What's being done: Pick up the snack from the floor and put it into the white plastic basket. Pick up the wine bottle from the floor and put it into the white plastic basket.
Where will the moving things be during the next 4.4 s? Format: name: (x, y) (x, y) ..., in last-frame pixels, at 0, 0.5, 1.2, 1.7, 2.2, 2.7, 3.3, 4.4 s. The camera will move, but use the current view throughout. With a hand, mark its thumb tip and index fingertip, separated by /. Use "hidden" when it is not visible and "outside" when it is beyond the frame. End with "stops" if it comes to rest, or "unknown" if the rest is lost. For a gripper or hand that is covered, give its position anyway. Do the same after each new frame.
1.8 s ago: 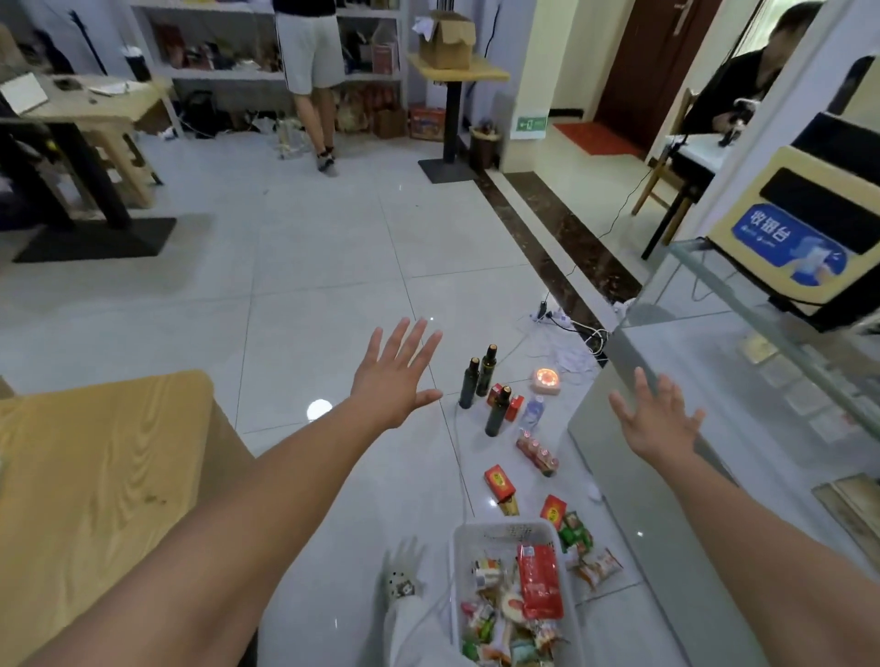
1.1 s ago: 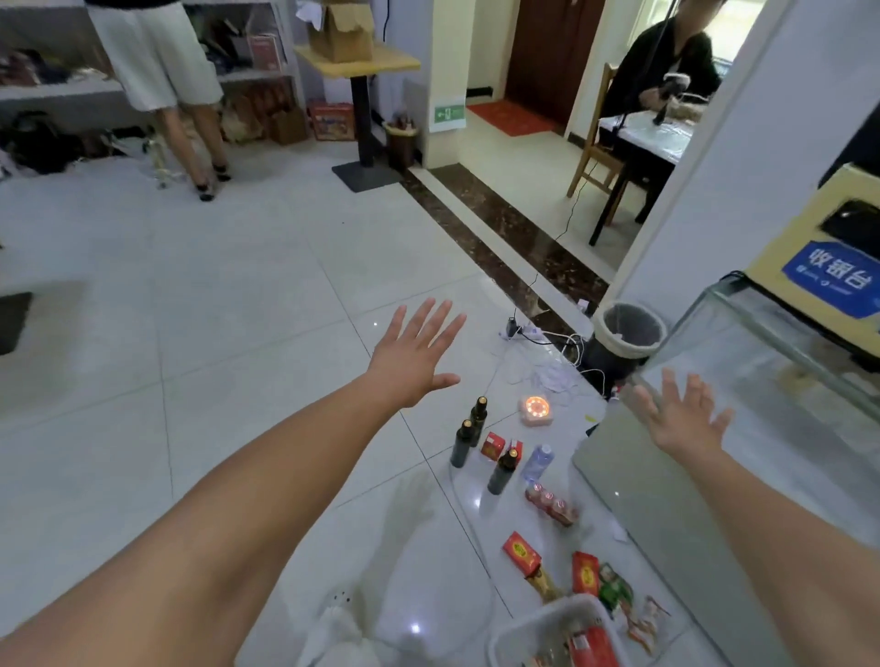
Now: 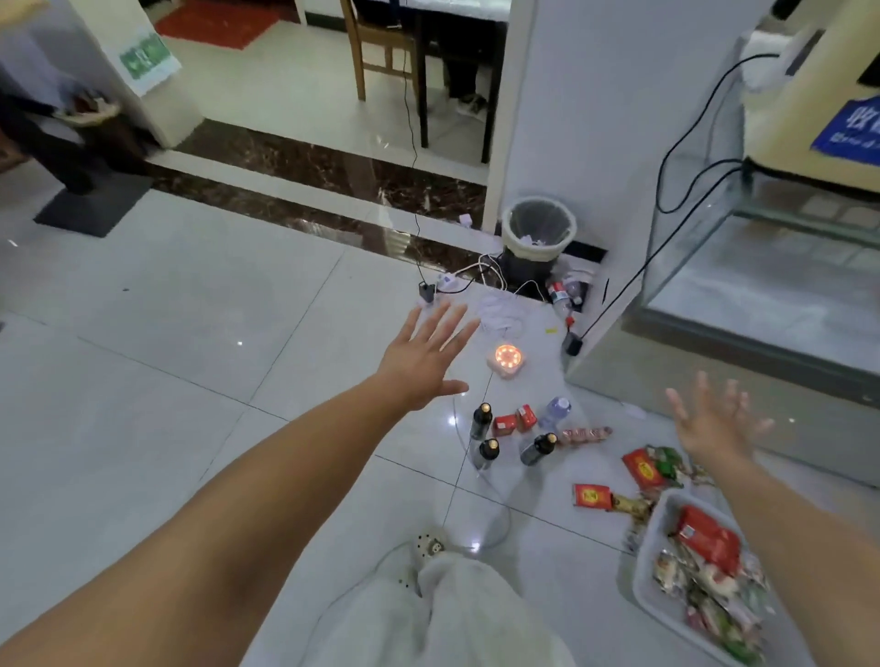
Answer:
dark glass bottle: (480, 422) (480, 422) (478, 422) (444, 414) (542, 392) (811, 504) (759, 571) (681, 585)
dark glass bottle: (485, 454) (485, 454) (486, 452) (504, 470) (681, 580) outside (763, 638) (674, 608)
left hand: (471, 379)/(475, 311) (469, 407)/(467, 358) (481, 434)/(477, 413) (451, 413)/(441, 405) (557, 397)/(543, 373) (854, 522)/(837, 481) (762, 585)/(770, 564) (711, 520)/(718, 505)
right hand: (671, 395)/(702, 377) (581, 443)/(610, 433) (471, 458)/(493, 442) (486, 474)/(505, 462) (643, 552)/(698, 577) outside (751, 620)/(763, 635) (766, 595)/(786, 614)

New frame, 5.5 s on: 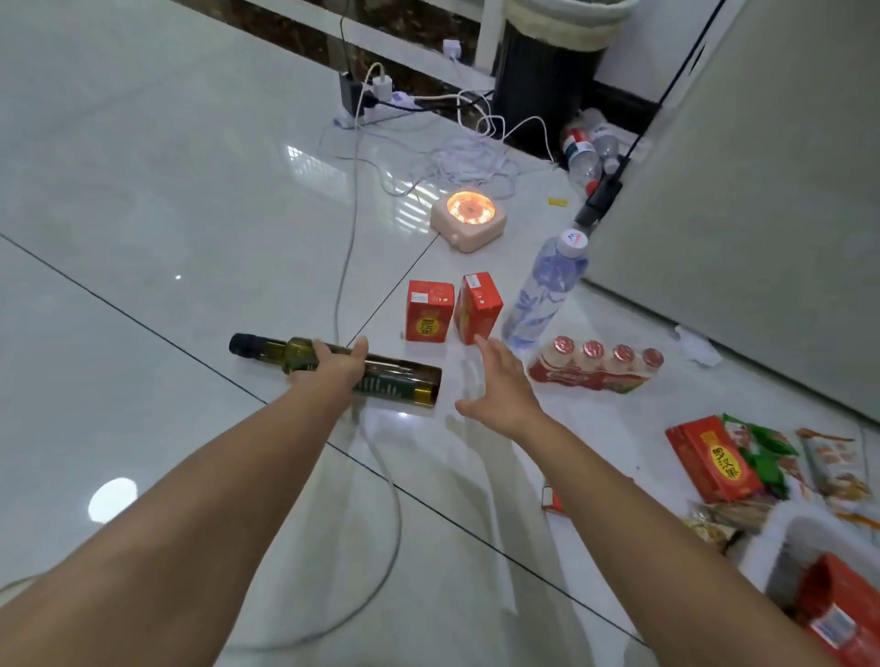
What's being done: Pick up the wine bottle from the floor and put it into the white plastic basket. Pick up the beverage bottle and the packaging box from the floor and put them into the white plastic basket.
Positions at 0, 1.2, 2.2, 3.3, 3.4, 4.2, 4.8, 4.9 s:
dark glass bottle: (344, 370) (364, 349) (505, 342) (877, 505) outside outside outside outside
red drink carton: (429, 312) (429, 312) (440, 311) (592, 405) (669, 428) outside stops
left hand: (364, 336)/(312, 339) (375, 330)/(368, 324) (442, 335)/(440, 273) (606, 407)/(588, 369) (682, 439)/(667, 389) (833, 654)/(864, 634) (573, 367)/(580, 331) (524, 354)/(530, 318)
right hand: (451, 402)/(477, 332) (423, 418)/(431, 374) (456, 390)/(496, 357) (770, 453)/(777, 460) outside/(877, 531) outside (707, 417)/(752, 382) (637, 386)/(684, 342)

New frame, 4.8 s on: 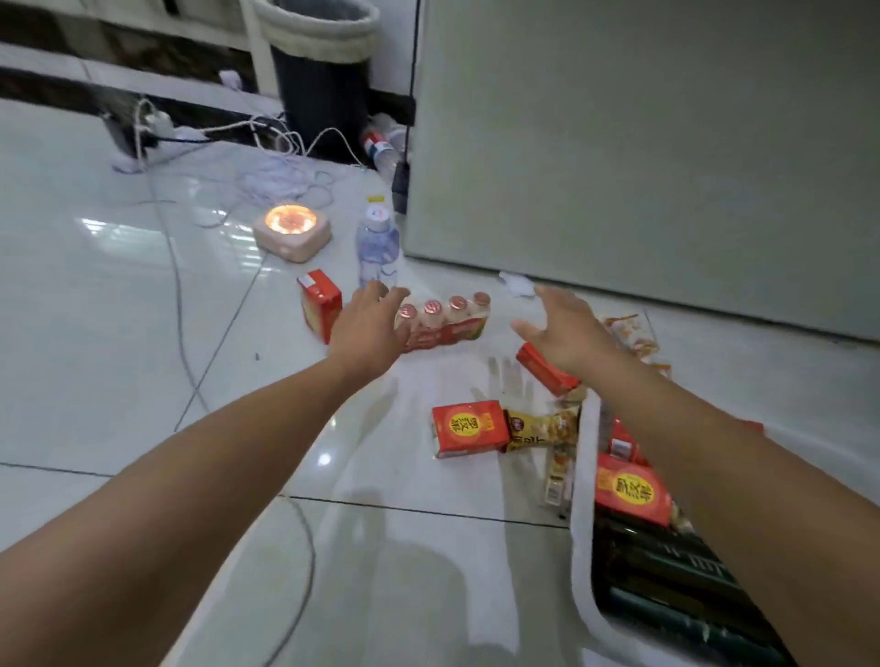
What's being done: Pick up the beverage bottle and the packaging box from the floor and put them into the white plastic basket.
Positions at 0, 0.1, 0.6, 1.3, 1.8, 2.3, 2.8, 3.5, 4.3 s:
red drink carton: (320, 303) (320, 303) (320, 303) (332, 302) (329, 362) (508, 300) (641, 446) (639, 466) (639, 466)
clear water bottle: (377, 250) (377, 250) (377, 250) (376, 268) (378, 304) (664, 303) (848, 568) (768, 545) (768, 545)
left hand: (405, 318)/(403, 288) (361, 321)/(358, 291) (310, 321)/(239, 273) (342, 310)/(315, 274) (340, 360)/(314, 328) (520, 322)/(506, 270) (698, 500)/(714, 455) (662, 390)/(671, 336) (386, 335)/(362, 274)
right hand: (512, 319)/(536, 284) (458, 315)/(483, 271) (371, 278)/(423, 240) (353, 257)/(388, 232) (354, 298)/(390, 260) (667, 269)/(708, 261) outside (832, 422)/(870, 473) (464, 386)/(475, 315)

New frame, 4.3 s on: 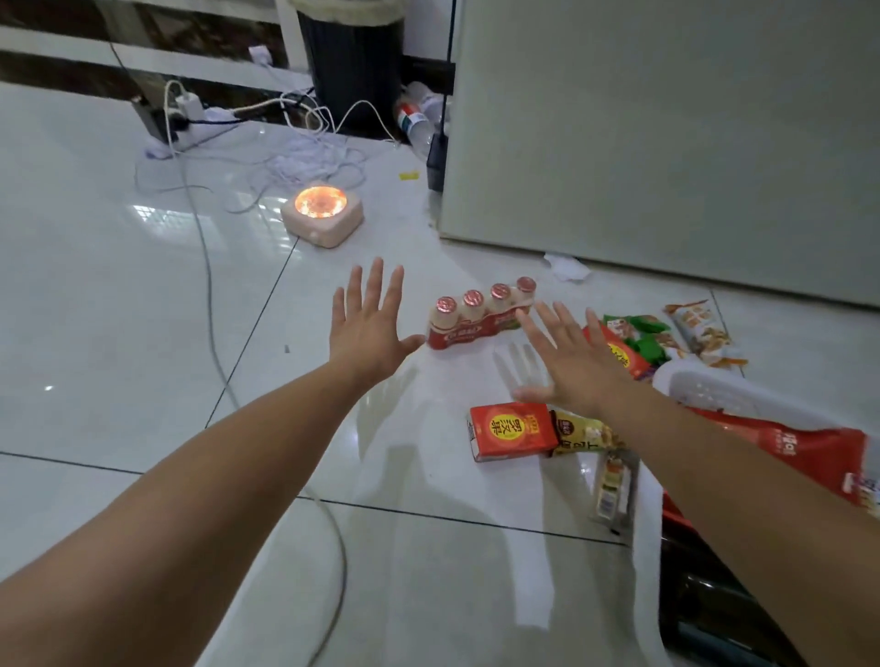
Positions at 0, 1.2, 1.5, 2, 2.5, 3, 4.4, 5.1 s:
red drink carton: (512, 429) (520, 414) (618, 381) outside outside outside stops
red drink carton: (622, 353) (622, 353) (622, 353) (622, 353) (622, 353) (622, 353) (622, 353) (605, 364)
yogurt drink four-pack: (481, 314) (442, 365) (466, 354) (773, 416) (758, 540) stops
left hand: (421, 330)/(395, 262) (411, 376)/(408, 373) (445, 348)/(430, 340) (725, 392)/(732, 392) (742, 451)/(744, 421) (574, 291)/(567, 225) (595, 366)/(638, 308) (585, 367)/(603, 326)
right hand: (509, 388)/(522, 306) (507, 439)/(497, 376) (622, 416)/(644, 348) outside outside outside (703, 334)/(722, 322) (705, 353)/(726, 333)

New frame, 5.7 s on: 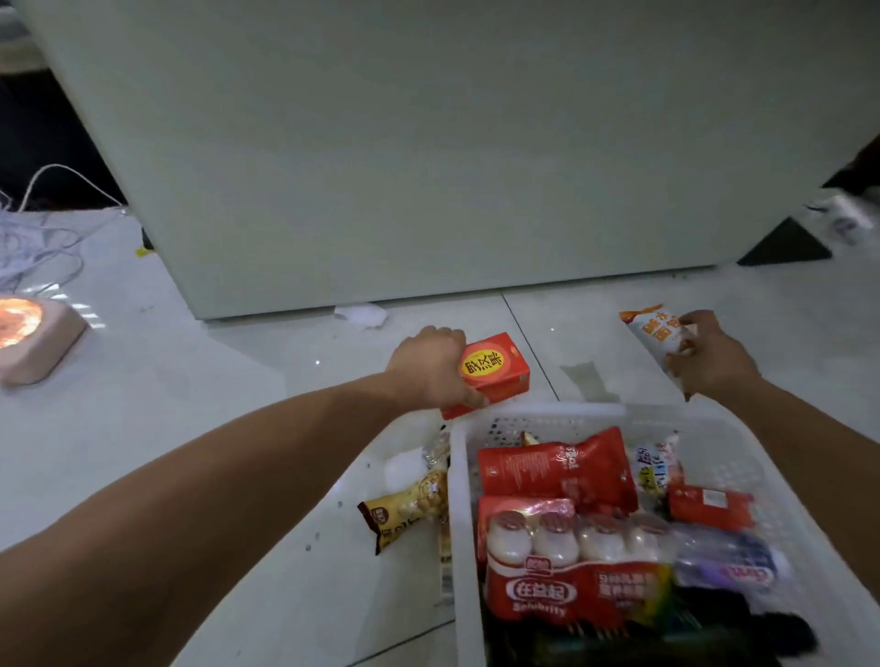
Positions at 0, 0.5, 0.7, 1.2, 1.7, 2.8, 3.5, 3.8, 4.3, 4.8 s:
red drink carton: (485, 371) (516, 450) stops
white and orange snack packet: (660, 334) (681, 454) (685, 457) (675, 456) (675, 456) (675, 456) (675, 456) (675, 456) (675, 456) hidden
white and orange snack packet: (489, 388) (489, 388) (489, 388) (489, 388) (489, 388) (529, 321) (775, 509) (731, 567) (731, 567) hidden
yellow snack packet: (406, 507) (406, 507) (406, 507) (406, 507) (406, 507) (386, 423) (602, 482) (581, 484) stops
left hand: (490, 399)/(464, 354) (544, 412)/(492, 417) (506, 391)/(491, 373) (422, 393)/(420, 333) (416, 522)/(403, 443) (376, 436)/(369, 418) (608, 493)/(594, 457) (576, 406)/(576, 378) (390, 415)/(372, 331) (411, 438)/(408, 360)
right hand: (670, 360)/(685, 324) (700, 476)/(720, 443) (695, 436)/(716, 421) (580, 354)/(594, 331) (478, 377)/(498, 341) (535, 339)/(551, 321) (758, 520)/(767, 475) (751, 454)/(756, 455) (549, 336)/(558, 306) (470, 413)/(454, 336)

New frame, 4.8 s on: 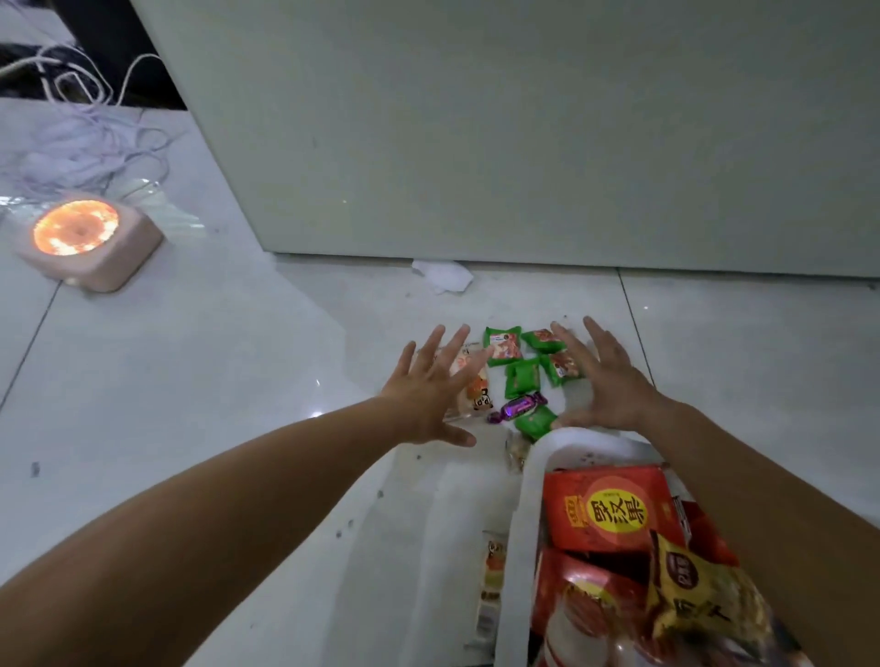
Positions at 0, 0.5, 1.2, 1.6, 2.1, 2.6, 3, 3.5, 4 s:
clear-wrapped pastry packet: (472, 385) (454, 368) (347, 349) (318, 362) (268, 406) (268, 415) (275, 424) (364, 365) (865, 549)
bunch of green candy packets: (527, 374) (527, 374) (470, 333) (420, 339) (371, 379) (371, 379) (372, 392) (529, 327) outside
left hand: (473, 441)/(487, 346) (457, 409)/(457, 341) (371, 384)/(344, 322) (341, 399)/(313, 337) (288, 448)/(261, 372) (273, 449)/(235, 371) (272, 473)/(237, 371) (352, 419)/(327, 303) outside
right hand: (552, 426)/(552, 326) (518, 424)/(515, 315) (458, 391)/(465, 291) (391, 385)/(406, 330) (343, 412)/(363, 381) (354, 405)/(374, 385) (374, 430)/(384, 405) (511, 326)/(537, 309) outside

